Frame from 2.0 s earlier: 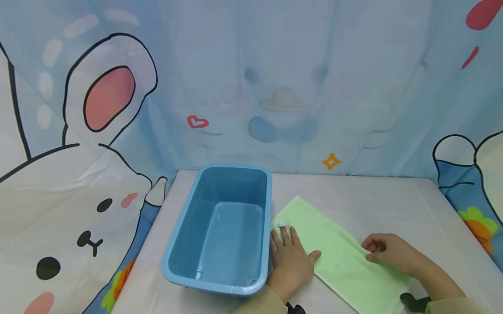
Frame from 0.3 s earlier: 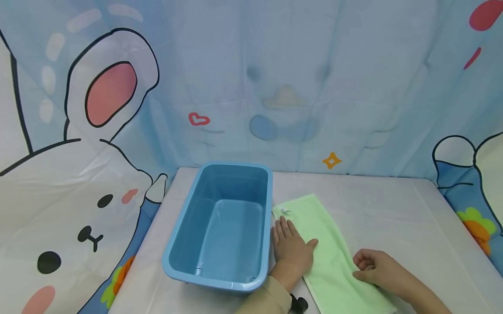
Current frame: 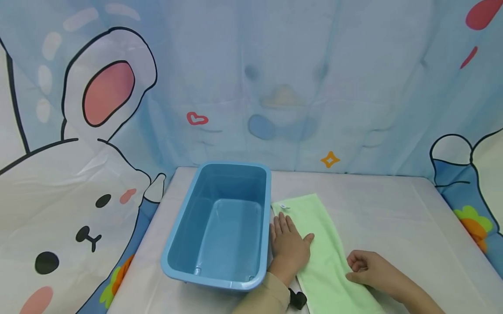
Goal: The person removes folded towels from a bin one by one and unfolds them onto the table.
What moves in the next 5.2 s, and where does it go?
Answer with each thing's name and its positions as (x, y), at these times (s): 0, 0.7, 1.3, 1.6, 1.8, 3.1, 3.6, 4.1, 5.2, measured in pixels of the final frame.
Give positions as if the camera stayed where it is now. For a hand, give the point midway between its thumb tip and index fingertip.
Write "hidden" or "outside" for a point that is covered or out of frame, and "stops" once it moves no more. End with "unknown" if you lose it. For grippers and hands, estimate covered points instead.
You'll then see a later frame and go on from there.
left hand: (313, 222) (316, 227) (322, 250) (322, 275) (320, 281) (315, 287) (332, 298) (339, 298) (328, 292)
right hand: (359, 269) (366, 268) (369, 264) (345, 244) (331, 241) (304, 252) (318, 242) (322, 238) (345, 229)

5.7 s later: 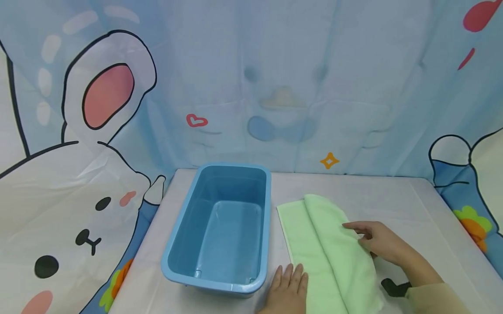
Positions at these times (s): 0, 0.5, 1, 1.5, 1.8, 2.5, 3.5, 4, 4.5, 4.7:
light green towel: (331, 258) (335, 258) (341, 259) stops
right hand: (361, 230) (378, 237) (394, 244) (402, 248) (406, 253) (404, 253) (402, 239) (378, 222) (363, 206) (361, 202)

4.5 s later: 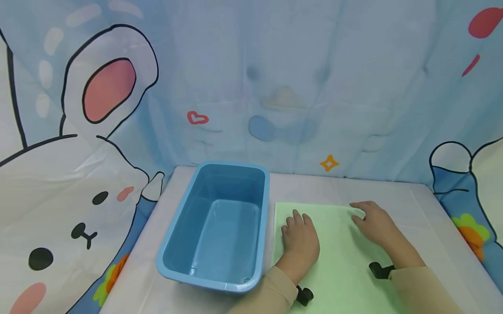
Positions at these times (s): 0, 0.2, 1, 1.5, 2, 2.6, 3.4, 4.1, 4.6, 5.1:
left hand: (320, 220) (317, 213) (309, 201) (311, 208) (314, 206) (319, 203) (327, 213) (348, 244) (345, 239) (343, 232)
right hand: (361, 210) (360, 206) (358, 208) (359, 209) (362, 206) (367, 205) (365, 212) (342, 242) (342, 238) (344, 234)

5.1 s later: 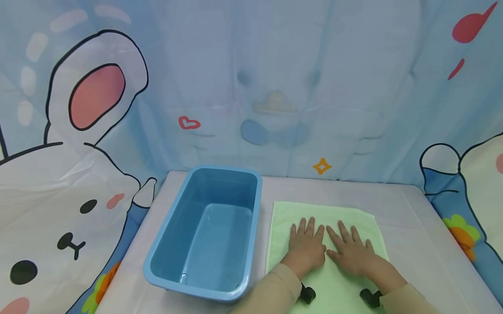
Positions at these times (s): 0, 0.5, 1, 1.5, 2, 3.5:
right hand: (337, 237) (340, 229) (345, 223) (353, 219) (352, 218) (354, 276)

